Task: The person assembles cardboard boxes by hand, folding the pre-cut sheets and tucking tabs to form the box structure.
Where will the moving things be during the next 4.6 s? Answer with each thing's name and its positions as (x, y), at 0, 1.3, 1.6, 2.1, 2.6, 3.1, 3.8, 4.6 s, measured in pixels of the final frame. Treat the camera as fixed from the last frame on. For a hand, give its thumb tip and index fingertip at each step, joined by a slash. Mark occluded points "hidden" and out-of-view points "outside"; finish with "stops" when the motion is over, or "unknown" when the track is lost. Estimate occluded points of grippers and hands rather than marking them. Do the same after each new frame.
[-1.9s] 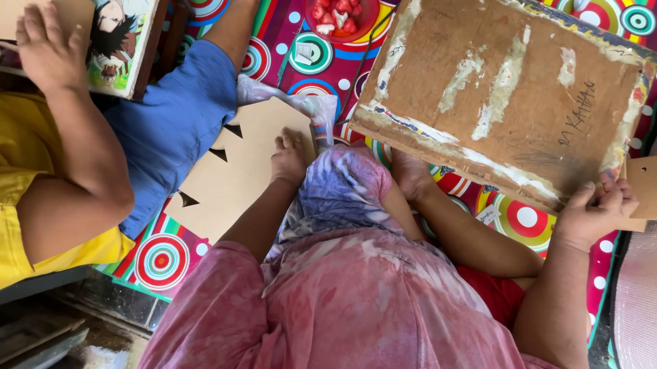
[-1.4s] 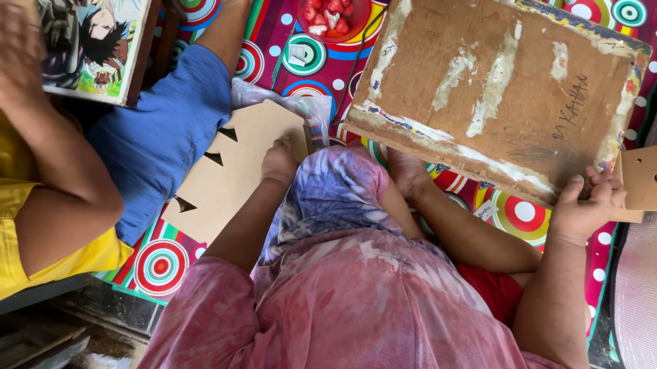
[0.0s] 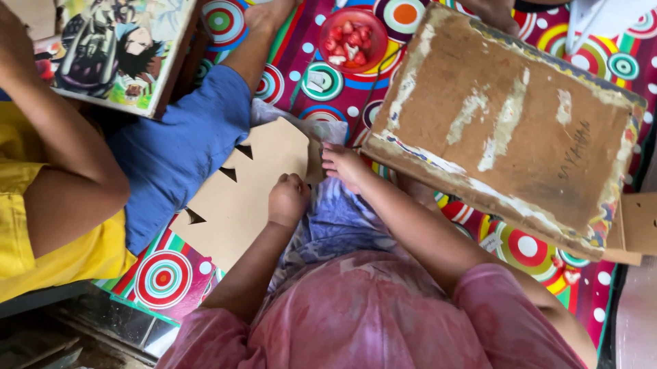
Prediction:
flat die-cut brown cardboard box sheet: (246, 193) (241, 192) (242, 193) (251, 194) (400, 140) (485, 149) (509, 159) (506, 151)
left hand: (302, 184)/(296, 187) (303, 165)/(283, 147) (291, 165)/(284, 165) (326, 195)/(318, 191) (242, 177)/(221, 154) (369, 179)/(371, 183) (396, 204)/(415, 180) (401, 171)/(407, 164)
right hand: (320, 150)/(325, 144) (324, 135)/(299, 150) (326, 135)/(300, 149) (305, 160)/(324, 151) (518, 139)/(524, 129) (593, 179)/(602, 175) (460, 209)/(459, 198) (426, 178)/(429, 165)

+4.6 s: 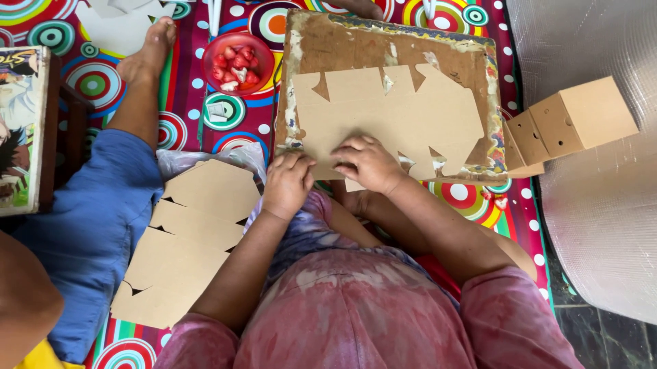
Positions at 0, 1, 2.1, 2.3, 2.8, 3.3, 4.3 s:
flat die-cut brown cardboard box sheet: (386, 121) (387, 124) (386, 123) (387, 122) (389, 139) (391, 138) (394, 133)
left hand: (312, 170)/(314, 161) (321, 177)/(323, 155) (320, 175)/(318, 155) (340, 187)/(343, 157) (343, 190)/(351, 178) (342, 173)/(348, 168) (356, 185)/(359, 159)
right hand: (335, 168)/(332, 155) (327, 154)/(335, 148) (359, 198)/(358, 160) (391, 186)/(392, 154) (394, 200)/(396, 168) (385, 177)/(380, 174) (369, 166)/(375, 154)

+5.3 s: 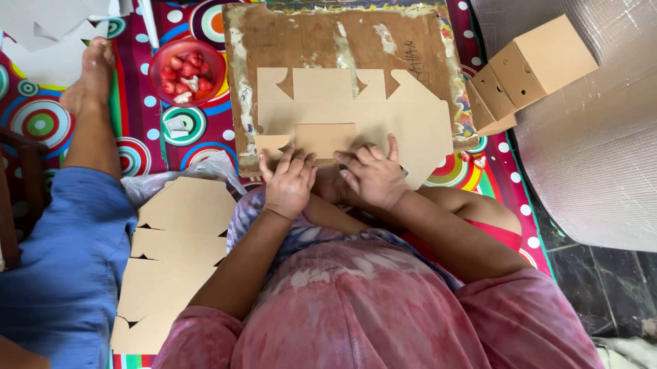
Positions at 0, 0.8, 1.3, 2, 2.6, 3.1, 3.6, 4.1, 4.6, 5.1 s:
flat die-cut brown cardboard box sheet: (351, 117) (349, 110) (352, 107) (351, 107) (336, 108) (343, 103) stops
left hand: (316, 165)/(313, 155) (362, 153)/(357, 148) (363, 162)/(366, 149) (361, 161)/(362, 148) (350, 166)/(342, 149) (385, 156)/(379, 147) (387, 145)/(379, 142) (384, 167)/(391, 151) (388, 164)/(398, 147) (391, 165)/(398, 148)
right hand: (341, 172)/(339, 155) (382, 155)/(387, 149) (383, 146)/(391, 132) (377, 166)/(378, 149) (401, 170)/(396, 156) (406, 157)/(405, 152) (409, 141)/(420, 131) (388, 176)/(393, 146) (394, 170)/(401, 147) (424, 162)/(431, 149)

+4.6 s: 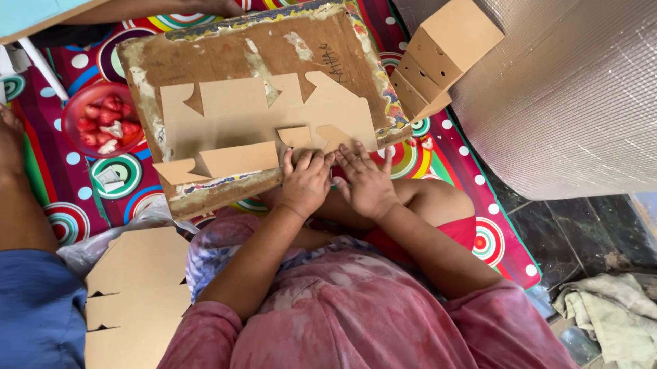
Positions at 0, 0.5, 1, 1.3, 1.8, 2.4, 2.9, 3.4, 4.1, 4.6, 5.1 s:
flat die-cut brown cardboard box sheet: (267, 123) (266, 122) (272, 117) (296, 117) (296, 104) (293, 88) (294, 85) (295, 85) (292, 84) (294, 85) (289, 83)
left hand: (328, 173)/(333, 155) (331, 174)/(332, 156) (333, 185)/(330, 183) (295, 200)/(305, 193) (276, 186)/(281, 177) (286, 184)/(280, 169) (283, 175)/(276, 174) (282, 165)/(277, 165) (279, 165)/(269, 151) (274, 164)/(271, 151) (259, 163)/(267, 154)
right hand: (334, 179)/(337, 154) (363, 163)/(367, 148) (333, 203)/(343, 195) (350, 189)/(347, 176) (319, 197)/(322, 188) (314, 170)/(316, 165) (293, 171)/(301, 169) (325, 162)/(327, 158) (285, 200)/(280, 172) (311, 185)/(305, 167) (271, 196)/(268, 173)

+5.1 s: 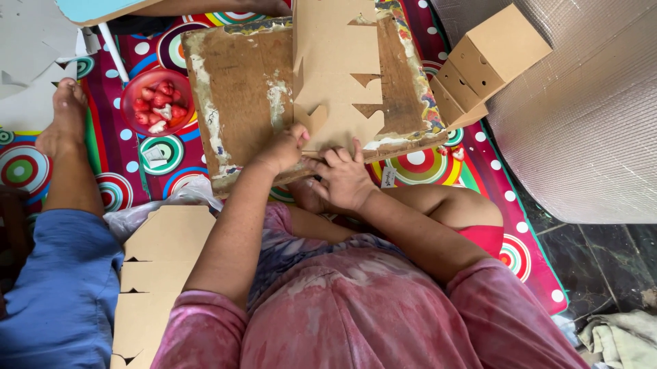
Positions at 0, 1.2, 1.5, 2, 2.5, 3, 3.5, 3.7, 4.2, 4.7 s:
flat die-cut brown cardboard box sheet: (337, 76) (361, 63) (359, 59) (359, 56) (352, 60) (354, 58) (345, 103) (343, 115) (354, 135) (354, 135)
left hand: (299, 150)/(306, 143) (359, 172)/(356, 139) (363, 166)/(355, 134) (361, 161)/(348, 134) (358, 172)/(360, 136) (351, 150)/(354, 139) (297, 188)/(289, 168) (295, 176)/(293, 168) (280, 179)/(277, 168) (282, 170)/(278, 169)
right hand: (306, 182)/(307, 160) (365, 160)/(369, 136) (365, 158)/(367, 132) (414, 94)/(423, 77) (355, 144)/(356, 141) (396, 88)/(403, 94) (348, 165)/(350, 170) (338, 175)/(336, 177) (320, 182)/(309, 162) (308, 166)/(314, 162)

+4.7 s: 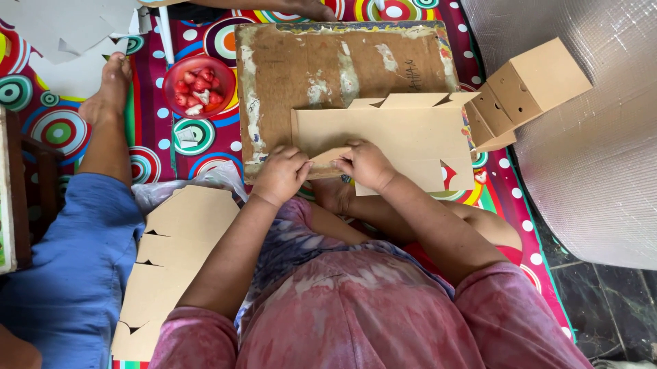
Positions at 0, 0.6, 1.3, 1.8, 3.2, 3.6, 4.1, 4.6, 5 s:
left hand: (310, 164)/(306, 163) (305, 151)/(295, 141) (280, 158)/(292, 139) (275, 152)/(285, 144) (305, 170)/(305, 154) (304, 174)/(303, 153) (294, 165)/(266, 138) (308, 147)/(292, 124) (311, 123)/(296, 103)
right hand: (334, 164)/(340, 160) (329, 152)/(342, 132) (310, 185)/(309, 156) (310, 186)/(308, 157) (335, 182)/(330, 162) (305, 182)/(307, 154) (339, 181)/(337, 155) stops

